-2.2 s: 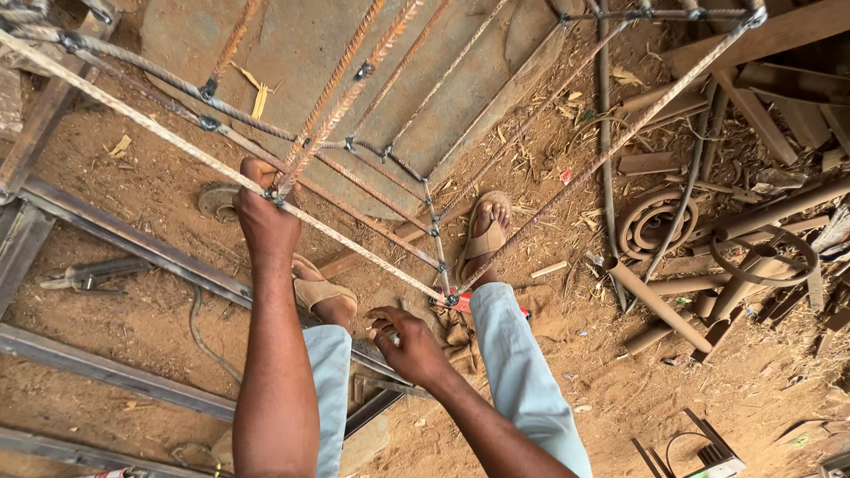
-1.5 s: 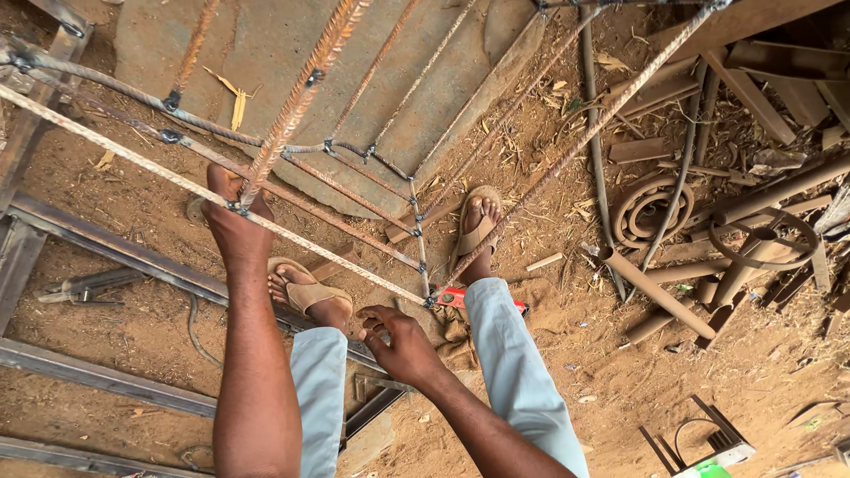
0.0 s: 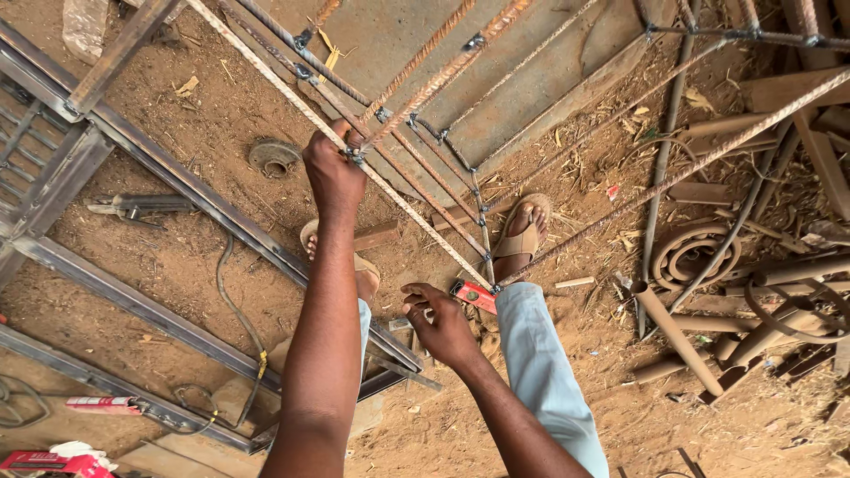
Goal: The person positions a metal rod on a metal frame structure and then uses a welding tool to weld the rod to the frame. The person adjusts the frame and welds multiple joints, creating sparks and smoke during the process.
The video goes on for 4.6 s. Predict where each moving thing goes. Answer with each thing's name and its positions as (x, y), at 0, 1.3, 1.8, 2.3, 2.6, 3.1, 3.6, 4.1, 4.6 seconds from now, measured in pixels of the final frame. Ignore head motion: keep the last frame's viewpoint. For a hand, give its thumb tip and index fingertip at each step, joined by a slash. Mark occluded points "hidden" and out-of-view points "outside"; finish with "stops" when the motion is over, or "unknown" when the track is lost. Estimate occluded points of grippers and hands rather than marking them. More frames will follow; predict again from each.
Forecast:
welded rebar cage frame: (458, 100) (470, 85) (466, 87) (469, 84) (469, 88) (468, 87) (466, 87) (463, 89) (471, 90)

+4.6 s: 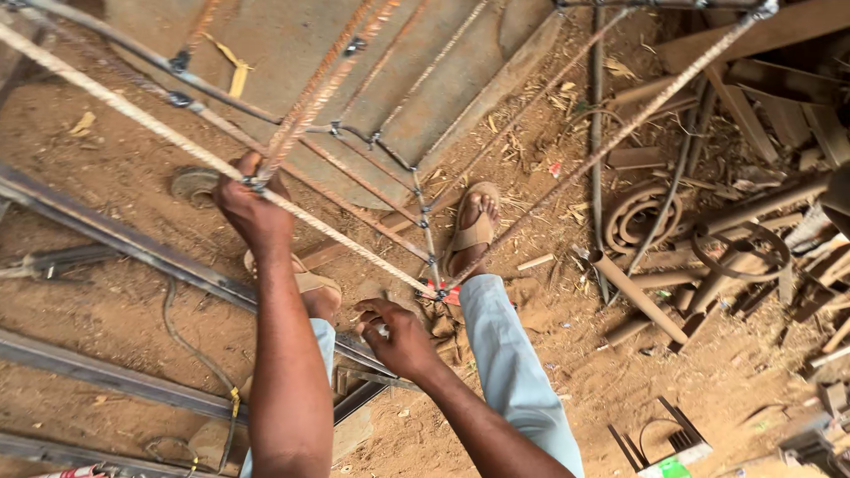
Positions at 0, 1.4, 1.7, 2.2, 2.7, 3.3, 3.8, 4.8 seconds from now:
welded rebar cage frame: (392, 104) (389, 106) (389, 107) (389, 107) (390, 110) (398, 109) (396, 108) (411, 90)
left hand: (271, 166)/(260, 161) (271, 172)/(261, 167) (271, 172)/(264, 171) (270, 179)/(243, 163) (274, 180)/(255, 164) (269, 151)/(268, 158) (272, 152)/(272, 158) (298, 167)/(290, 157)

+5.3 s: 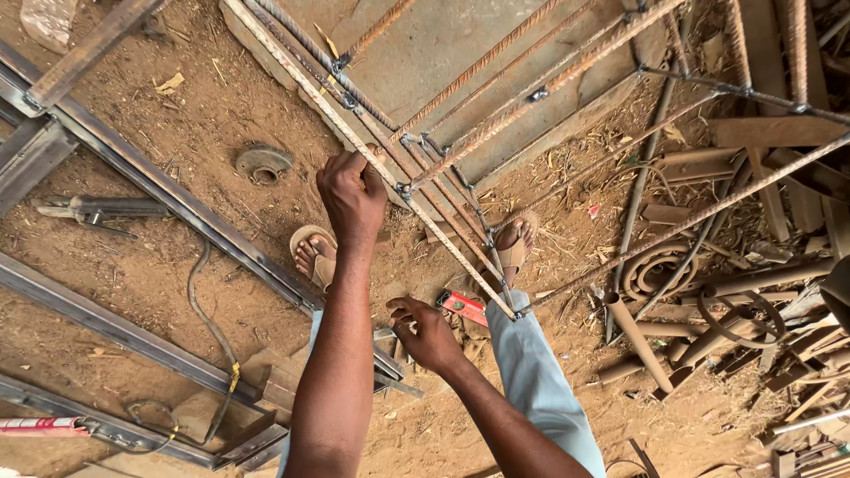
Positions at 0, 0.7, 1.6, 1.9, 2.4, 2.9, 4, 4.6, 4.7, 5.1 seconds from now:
welded rebar cage frame: (511, 106) (508, 120) (482, 124) (482, 111) (451, 13) outside (468, 12) (467, 20) stops
left hand: (367, 164)/(353, 152) (365, 172)/(365, 157) (363, 147)/(359, 155) (364, 151)/(356, 145) (366, 158)/(369, 135) (369, 149)/(374, 146) (375, 163)/(374, 141) (375, 161)/(376, 153) stops
right hand: (393, 324)/(390, 305) (399, 321)/(396, 302) (403, 323)/(399, 303) (399, 412)/(396, 402) (652, 2)/outside outside outside outside stops

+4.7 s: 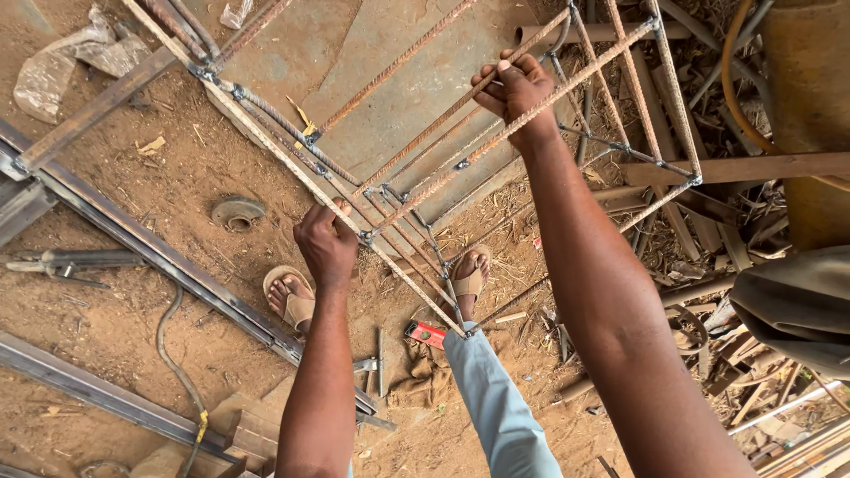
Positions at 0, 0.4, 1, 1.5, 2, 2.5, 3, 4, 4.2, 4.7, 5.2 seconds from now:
welded rebar cage frame: (412, 104) (412, 102) (413, 104) (418, 111) (419, 106) (412, 99) (412, 92) (419, 97) (422, 99) (423, 109) (418, 124)
left hand: (337, 216)/(340, 208) (336, 213)/(339, 213) (338, 212)/(341, 213) (346, 208)/(337, 194) (347, 206)/(340, 192) (341, 220)/(336, 192) (337, 215)/(334, 187) (343, 212)/(339, 205) (345, 210)/(339, 203) (336, 210)/(336, 212) (332, 200)/(329, 194)
right hand: (504, 61)/(502, 55) (506, 63)/(505, 57) (511, 64)/(508, 55) (511, 57)/(509, 44) (512, 59)/(513, 43) (506, 60)/(508, 41) (507, 58)/(511, 41) (502, 62)/(499, 67) (504, 62)/(498, 70) (502, 63)/(497, 73) (558, 188)/(547, 212)

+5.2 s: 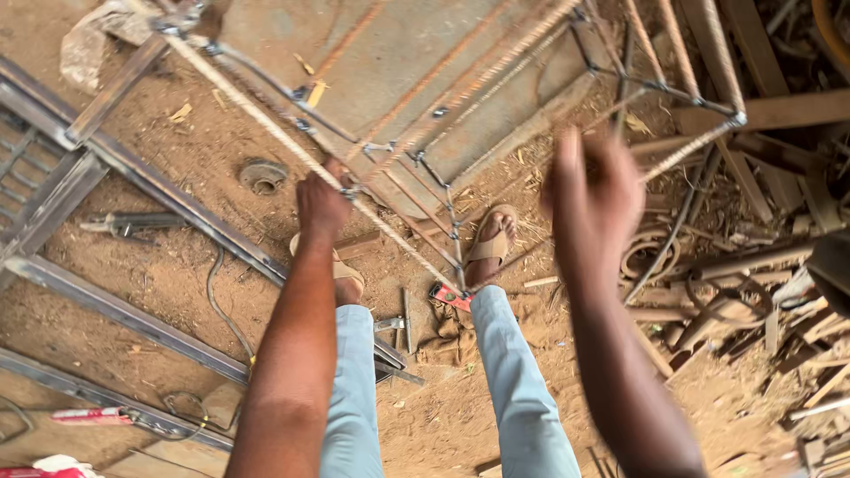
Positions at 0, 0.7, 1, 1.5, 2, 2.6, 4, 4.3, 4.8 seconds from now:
welded rebar cage frame: (432, 86) (416, 105) (424, 112) (429, 108) (433, 104) (433, 107) (454, 114) (462, 113) (462, 99)
left hand: (346, 173)/(342, 166) (326, 171)/(326, 160) (328, 166)/(325, 145) (334, 172)/(327, 163) (339, 177)/(325, 152) (340, 176)/(330, 158) (340, 167)/(334, 150) (350, 161)/(338, 148) (349, 154)/(343, 145)
right hand: (572, 154)/(561, 181) (437, 359)/(439, 342) (436, 355)/(437, 340) (439, 358)/(437, 342) (436, 356)/(436, 341) (435, 355)/(436, 340) (435, 356)/(437, 344) (434, 357)/(436, 343) (468, 323)/(464, 316)

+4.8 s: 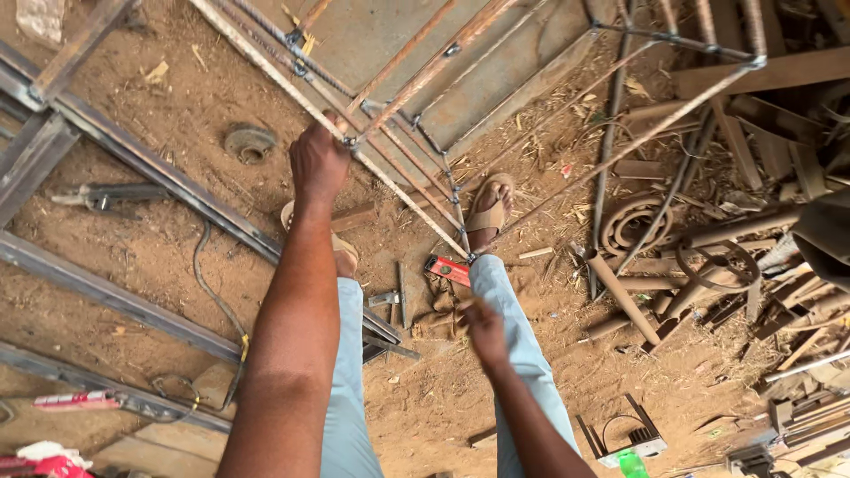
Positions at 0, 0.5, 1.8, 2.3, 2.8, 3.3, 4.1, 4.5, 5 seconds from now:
welded rebar cage frame: (458, 73) outside outside outside outside outside outside outside outside
left hand: (341, 131)/(334, 122) (281, 233)/(274, 226) unknown
right hand: (465, 306)/(461, 299) (610, 120)/(588, 114) (665, 5)/(652, 8) outside outside outside outside outside outside

